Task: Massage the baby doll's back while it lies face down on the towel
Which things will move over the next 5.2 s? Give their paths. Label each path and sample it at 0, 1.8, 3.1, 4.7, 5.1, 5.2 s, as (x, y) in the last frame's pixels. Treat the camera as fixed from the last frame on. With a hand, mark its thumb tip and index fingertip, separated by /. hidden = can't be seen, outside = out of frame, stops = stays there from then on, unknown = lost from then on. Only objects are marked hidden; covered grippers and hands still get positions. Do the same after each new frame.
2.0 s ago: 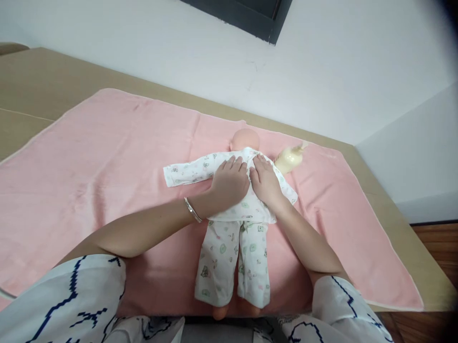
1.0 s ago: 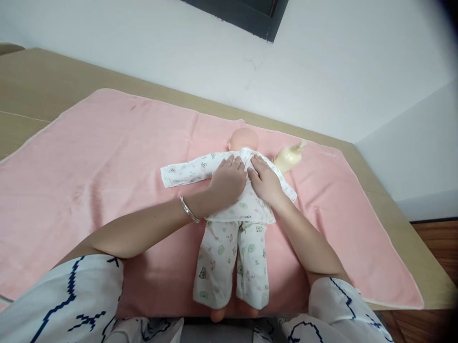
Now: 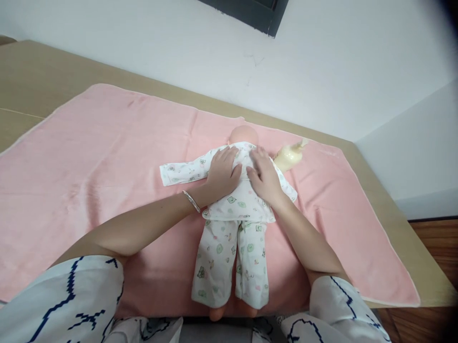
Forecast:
left hand: (238, 165)/(239, 151) (282, 133)/(297, 142) (250, 136)/(285, 120) unknown
right hand: (250, 168)/(248, 152) (306, 157)/(295, 139) (242, 195)/(262, 125) unknown

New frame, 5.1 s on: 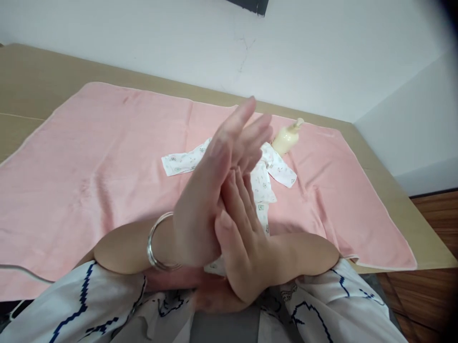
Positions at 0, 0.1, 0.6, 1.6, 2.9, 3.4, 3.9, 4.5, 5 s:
baby doll in white patterned pajamas: (260, 189) (260, 189) (239, 187) stops
left hand: (223, 142)/(252, 108) (231, 114)/(246, 89) (233, 141)/(238, 135) (228, 146)/(235, 138) (240, 150)/(240, 139) (244, 156)/(242, 142) (239, 151)/(238, 138) (239, 151)/(238, 138) (238, 150)/(234, 137)
right hand: (194, 299)/(222, 213) (206, 267)/(231, 186) (251, 152)/(238, 138) (251, 146)/(250, 137) (248, 148)/(247, 136) (248, 148)/(247, 138) (247, 155)/(243, 144) (246, 153)/(242, 141) (247, 156)/(241, 148)

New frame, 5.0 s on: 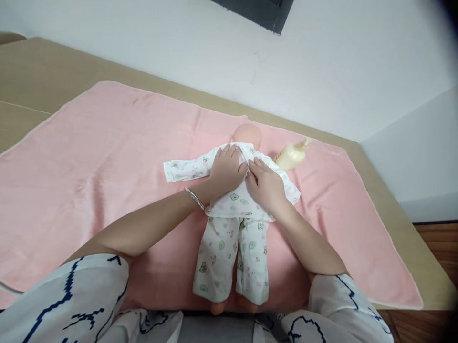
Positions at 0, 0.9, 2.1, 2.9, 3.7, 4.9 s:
left hand: (242, 162)/(240, 149) (245, 169)/(246, 157) (249, 175)/(250, 162) (241, 162)/(243, 152) (238, 160)/(240, 151) (288, 143)/(294, 148)
right hand: (251, 171)/(245, 161) (252, 163)/(254, 150) (255, 162)/(249, 154) (251, 164)/(251, 152) (249, 170)/(248, 149) (306, 148)/(303, 127)

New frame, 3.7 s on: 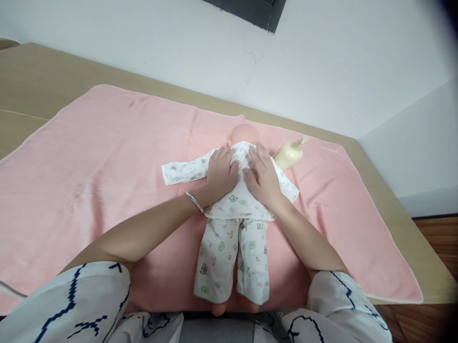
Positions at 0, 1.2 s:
left hand: (236, 161)/(237, 151) (285, 142)/(292, 147)
right hand: (247, 170)/(246, 150) (303, 147)/(300, 126)

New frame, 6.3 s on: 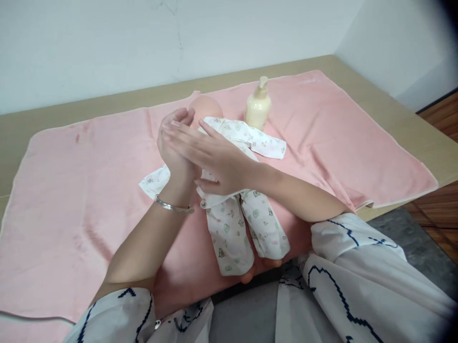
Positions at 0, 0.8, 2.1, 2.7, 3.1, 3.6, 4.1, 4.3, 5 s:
left hand: (175, 123)/(185, 116) (195, 133)/(200, 132) (206, 142)/(196, 123) (208, 142)/(207, 136) (205, 143)/(208, 147) (215, 150)/(216, 157) (209, 139)/(206, 139) stops
right hand: (199, 176)/(166, 141) (209, 153)/(200, 137) (211, 139)/(210, 121) (217, 138)/(220, 138) (216, 143)/(222, 139) (218, 135)/(222, 133) (219, 144)/(225, 147) (217, 137)/(225, 141) (217, 136)/(217, 124)

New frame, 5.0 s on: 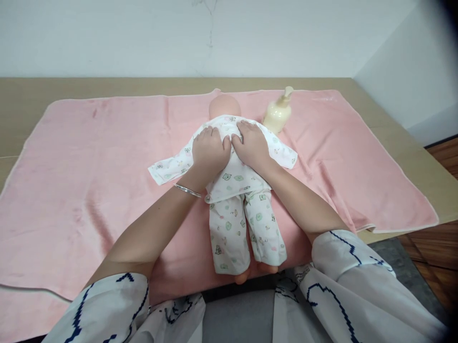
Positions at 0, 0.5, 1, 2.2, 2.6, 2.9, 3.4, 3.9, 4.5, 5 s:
left hand: (227, 136)/(222, 134) (232, 147)/(230, 137) (227, 139)/(221, 130) (220, 136)/(221, 140) (222, 137)/(221, 131) (222, 138)/(220, 130) (221, 137)/(220, 130) (227, 143)/(223, 128) stops
right hand: (234, 134)/(236, 123) (234, 136)/(233, 121) (232, 139)/(230, 129) (231, 144)/(235, 139) (232, 134)/(234, 127) (232, 136)/(232, 124) (231, 142)/(232, 124) (233, 140)/(231, 124) (231, 144)/(228, 129) (233, 142)/(228, 128)

